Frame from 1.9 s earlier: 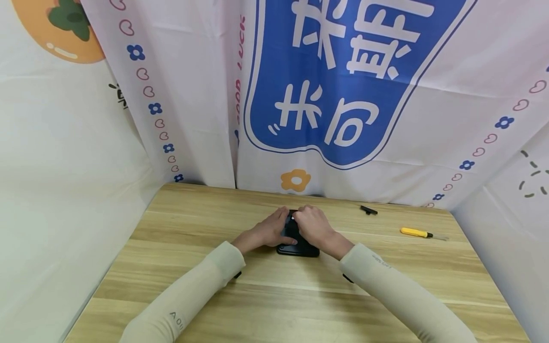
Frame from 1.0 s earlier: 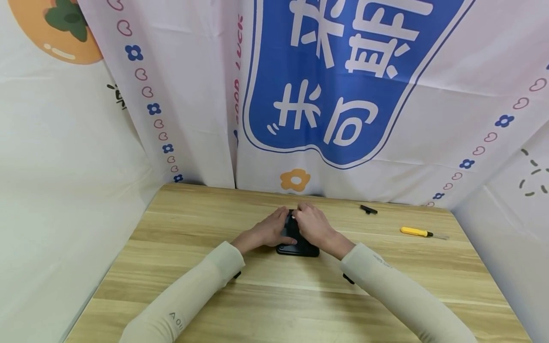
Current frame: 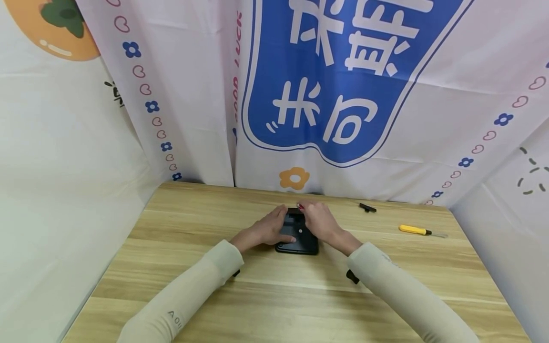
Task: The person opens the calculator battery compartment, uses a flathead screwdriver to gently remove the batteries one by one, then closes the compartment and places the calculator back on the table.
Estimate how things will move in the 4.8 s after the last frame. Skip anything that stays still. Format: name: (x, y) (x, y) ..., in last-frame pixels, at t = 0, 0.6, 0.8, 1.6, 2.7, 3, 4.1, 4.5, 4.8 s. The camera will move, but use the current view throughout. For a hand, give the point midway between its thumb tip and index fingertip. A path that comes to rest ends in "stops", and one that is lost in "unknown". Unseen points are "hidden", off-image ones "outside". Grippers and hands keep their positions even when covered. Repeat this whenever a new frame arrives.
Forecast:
red battery: (301, 207) (302, 206) (303, 208) (303, 209) (319, 209) (326, 210) (347, 208) (354, 208) (360, 206)
right hand: (292, 208) (292, 204) (293, 205) (294, 206) (310, 206) (316, 207) (337, 206) (344, 205) (349, 204)

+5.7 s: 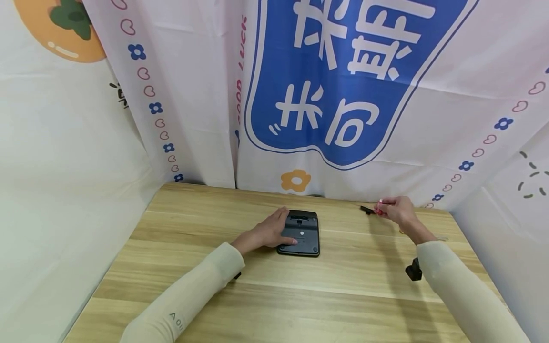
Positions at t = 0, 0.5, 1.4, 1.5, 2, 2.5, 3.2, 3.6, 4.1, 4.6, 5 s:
red battery: (379, 208) (386, 210) (387, 211) (388, 211) (389, 216) (389, 217) (389, 217) (389, 217) hidden hidden hidden
right hand: (370, 203) (374, 207) (377, 213) (378, 213) (379, 217) (380, 219) (380, 220) (378, 217) (366, 212) (360, 212) (356, 211)

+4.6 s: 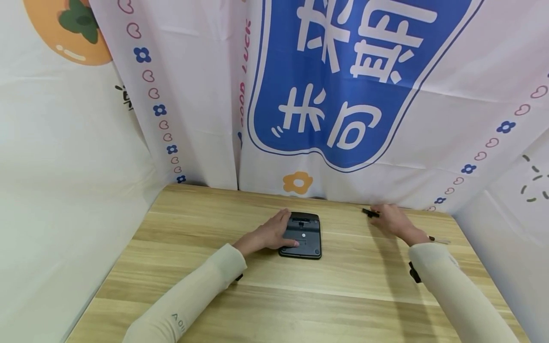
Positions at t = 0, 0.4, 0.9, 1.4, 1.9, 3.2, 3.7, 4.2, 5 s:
black battery compartment cover: (371, 212) (369, 213) (368, 213) (367, 212) (367, 212) (363, 208) (361, 210) (357, 211) (350, 212)
right hand: (362, 214) (358, 213) (358, 213) (358, 212) (360, 216) (353, 206) (353, 206) (348, 206) (342, 207)

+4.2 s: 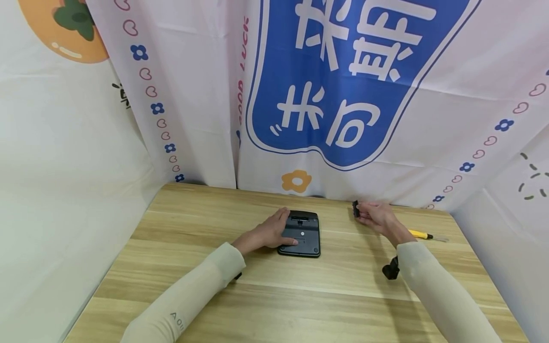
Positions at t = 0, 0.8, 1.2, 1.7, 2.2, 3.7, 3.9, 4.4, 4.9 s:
black battery compartment cover: (356, 210) (349, 210) (345, 211) (340, 211) (334, 212) (320, 215) (318, 215) (314, 213) (310, 214)
right hand: (347, 205) (340, 206) (337, 206) (332, 207) (327, 208) (313, 211) (311, 211) (307, 212) (302, 213)

